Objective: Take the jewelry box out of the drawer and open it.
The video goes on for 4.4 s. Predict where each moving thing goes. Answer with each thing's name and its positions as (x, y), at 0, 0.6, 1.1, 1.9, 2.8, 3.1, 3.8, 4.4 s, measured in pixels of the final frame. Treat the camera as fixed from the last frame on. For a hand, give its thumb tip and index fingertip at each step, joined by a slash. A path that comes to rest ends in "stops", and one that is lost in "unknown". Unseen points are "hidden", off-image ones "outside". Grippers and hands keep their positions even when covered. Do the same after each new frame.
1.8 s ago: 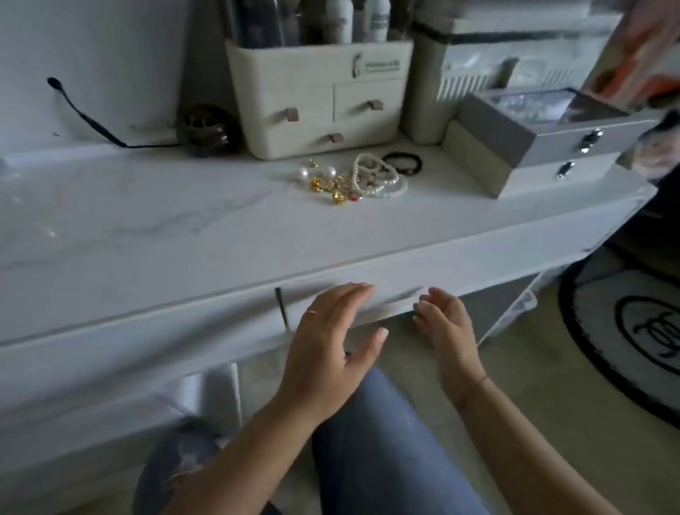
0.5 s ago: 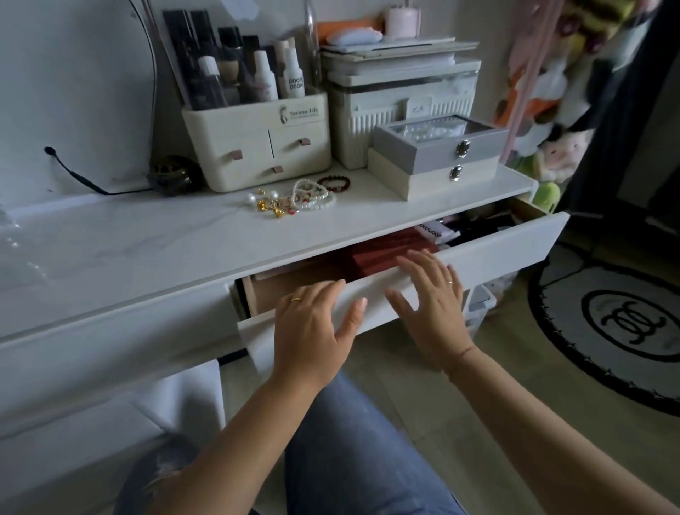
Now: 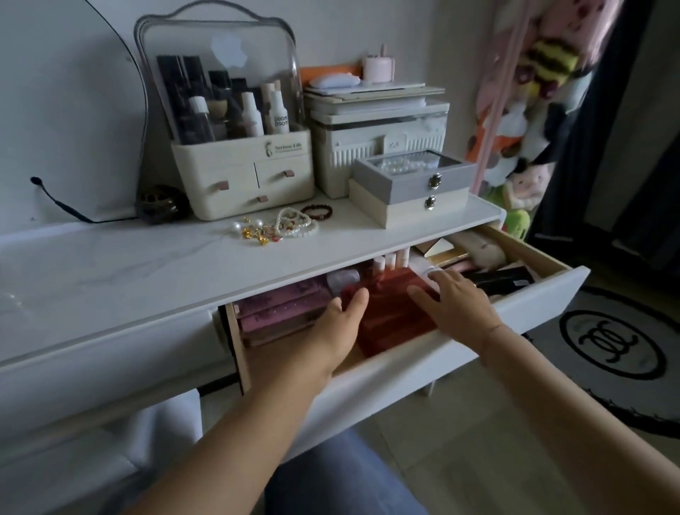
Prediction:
white vanity drawer: (436, 345) (436, 345) (436, 345) (436, 345) (430, 360) (432, 347) (386, 282) (383, 306)
red jewelry box: (391, 308) (395, 299) (322, 263) (116, 260) (108, 265) stops
left hand: (367, 289)/(358, 295) (355, 276)/(369, 293) (272, 260)/(300, 258) (23, 234)/(74, 242) (354, 400)/(316, 306) (341, 381)/(303, 295) (249, 315)/(258, 276) (193, 270)/(174, 240)
right hand: (409, 285)/(424, 277) (416, 262)/(423, 254) (352, 232)/(354, 213) (138, 244)/(150, 235) (367, 392)/(376, 297) (364, 369)/(378, 290) (325, 283)/(339, 249) (239, 257)/(251, 226)

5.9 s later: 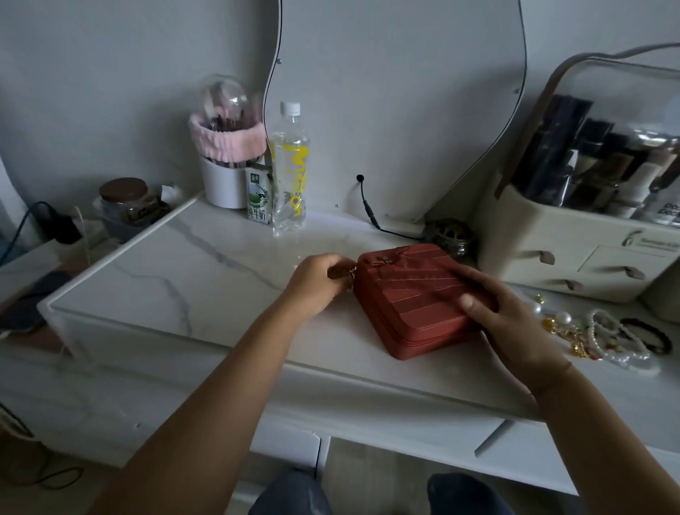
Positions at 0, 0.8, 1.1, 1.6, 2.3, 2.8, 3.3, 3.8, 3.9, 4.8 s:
red jewelry box: (418, 298) (416, 298) (412, 293) (419, 296) (418, 296) (407, 300) (399, 298) (391, 298) (392, 298) (428, 308)
left hand: (348, 281)/(356, 268) (394, 347)/(390, 349) (437, 349)/(428, 349) (413, 302)/(409, 285) (421, 314)/(407, 284) (407, 297)/(407, 287) (424, 306)/(422, 292) (424, 305)/(422, 291) (424, 305)/(423, 291) (354, 247)/(375, 234)
right hand: (458, 304)/(451, 268) (435, 326)/(457, 268) (428, 319)/(459, 271) (411, 342)/(421, 350) (489, 329)/(493, 334) (430, 368)/(434, 373) (452, 344)/(459, 353) (462, 284)/(468, 294) (457, 279)/(462, 292) (482, 295)/(478, 264)

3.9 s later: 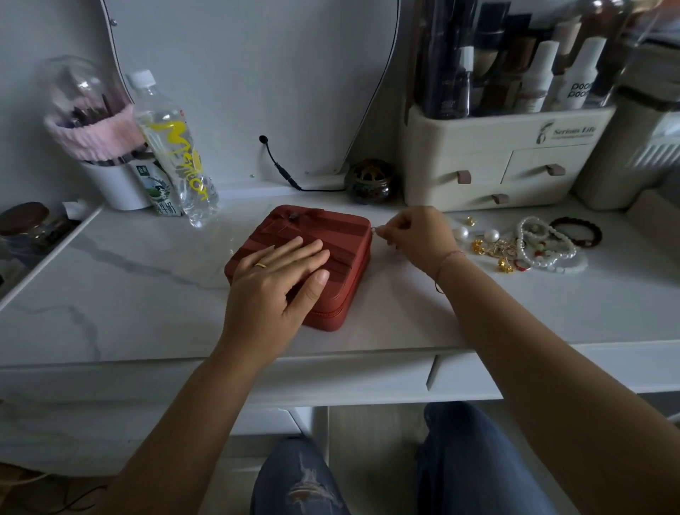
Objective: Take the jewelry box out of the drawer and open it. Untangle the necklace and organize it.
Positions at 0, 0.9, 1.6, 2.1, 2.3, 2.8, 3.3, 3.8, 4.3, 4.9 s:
red jewelry box: (306, 263) (325, 269) (326, 258) (325, 257) (327, 258) (298, 250) (222, 251) stops
thin silver necklace: hidden (296, 327) (296, 327) (297, 323) (299, 317) (338, 209) (329, 243) (365, 249) (384, 232) (397, 216)
left hand: (322, 266)/(327, 250) (209, 227)/(252, 204) (263, 214)/(278, 198) (265, 213)/(278, 200) (274, 223)/(279, 204) (261, 249)/(251, 201) (184, 254)/(196, 201) (184, 223)/(180, 191) (373, 244)/(375, 216) (342, 224)/(355, 221)
right hand: (377, 224)/(386, 236) (383, 239)/(372, 206) (300, 326)/(295, 315) (293, 309)/(299, 303) (298, 302)/(301, 299) (349, 190)/(344, 202) (333, 219)/(334, 227) (366, 233)/(370, 240) (375, 211)/(376, 218) (394, 191)/(397, 201)

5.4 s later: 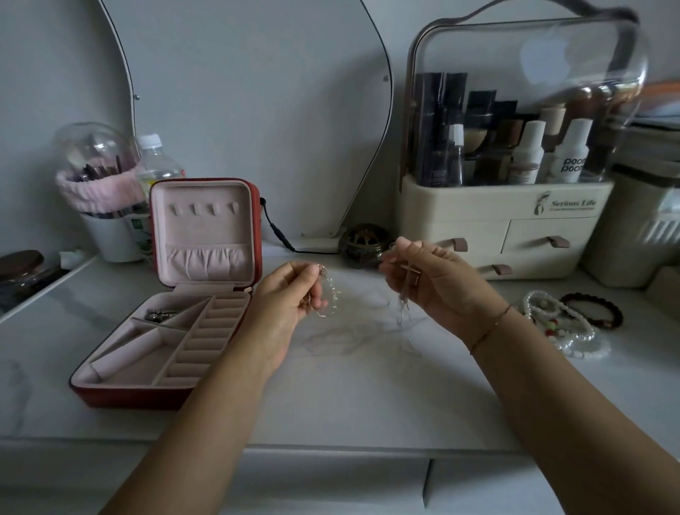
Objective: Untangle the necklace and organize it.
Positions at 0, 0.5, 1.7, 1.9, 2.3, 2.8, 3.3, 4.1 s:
thin silver necklace: (405, 289) (405, 299) (381, 276) (379, 279) (396, 279) (389, 279) (376, 264) (376, 264)
small beaded metal bracelet: (328, 292) (316, 322) (326, 318) stops
left hand: (316, 269)/(322, 273) (313, 273)/(313, 286) (374, 274)/(385, 255) (372, 275)/(381, 260) (374, 271)/(382, 267) (380, 284)/(389, 280) (371, 248)/(376, 258) (372, 248)/(372, 253)
right hand: (397, 242)/(396, 254) (394, 241)/(389, 258) (404, 233)/(394, 236) (408, 234)/(397, 239) (408, 232)/(398, 237) (411, 231)/(401, 236) (389, 261)/(381, 271) (381, 255)/(378, 273)

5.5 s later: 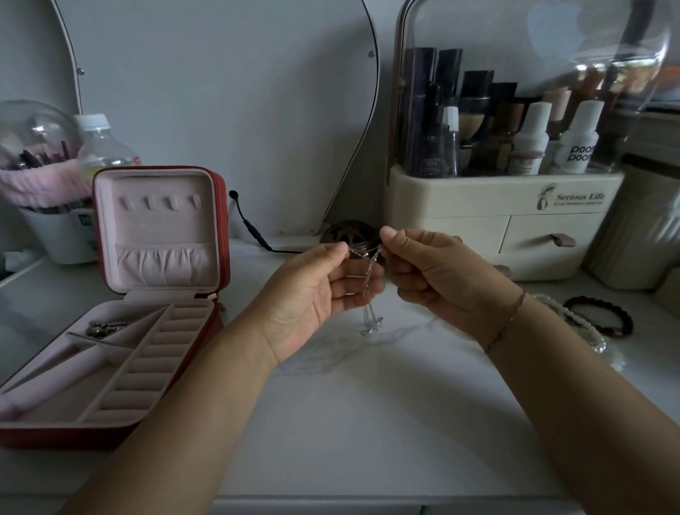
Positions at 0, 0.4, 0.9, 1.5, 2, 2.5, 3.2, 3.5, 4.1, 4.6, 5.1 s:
thin silver necklace: (369, 278) (363, 279) (367, 285) (365, 283) (361, 282) (359, 285) (361, 284) (368, 282) (373, 271) (383, 275) (386, 275)
left hand: (350, 245)/(359, 253) (364, 272)/(361, 262) (364, 273)/(372, 272) (371, 265)/(364, 276) (352, 257)/(360, 265) (357, 252)/(352, 278) (356, 274)/(361, 272) (353, 269)/(360, 268) (327, 242)/(329, 241) (364, 266)/(372, 272) (344, 251)/(357, 255)
right hand: (382, 229)/(391, 255) (388, 235)/(394, 252) (384, 236)/(383, 255) (388, 232)/(392, 252) (384, 237)/(387, 256) (385, 234)/(386, 259) (390, 235)/(392, 258) (389, 236)/(394, 261) (401, 226)/(406, 248) (418, 203)/(424, 230) (414, 201)/(420, 233)

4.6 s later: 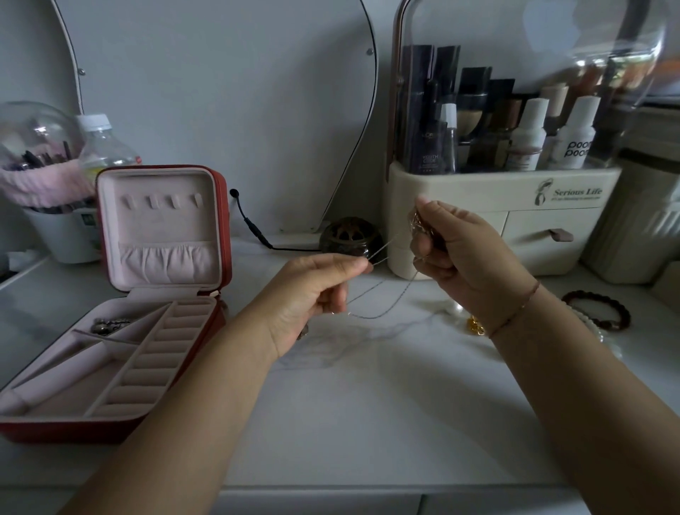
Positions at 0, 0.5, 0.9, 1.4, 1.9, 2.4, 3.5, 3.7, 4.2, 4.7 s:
thin silver necklace: (382, 271) (385, 271) (383, 271) (372, 270) (390, 279) (376, 285) (357, 258) (357, 258) (377, 268) (400, 292)
left hand: (364, 262)/(372, 268) (343, 247)/(357, 251) (336, 242)/(345, 243) (334, 242)/(333, 260) (363, 251)/(376, 268) (368, 257)/(377, 258) (331, 221)/(327, 253) (341, 230)/(334, 255) (364, 274)/(367, 256) (377, 294)/(372, 275)
right hand: (416, 199)/(422, 226) (412, 197)/(419, 229) (417, 196)/(418, 222) (409, 200)/(406, 228) (390, 214)/(389, 237) (375, 225)/(375, 249) (389, 211)/(392, 240) (385, 217)/(390, 242) (420, 195)/(417, 220) (434, 186)/(428, 208)

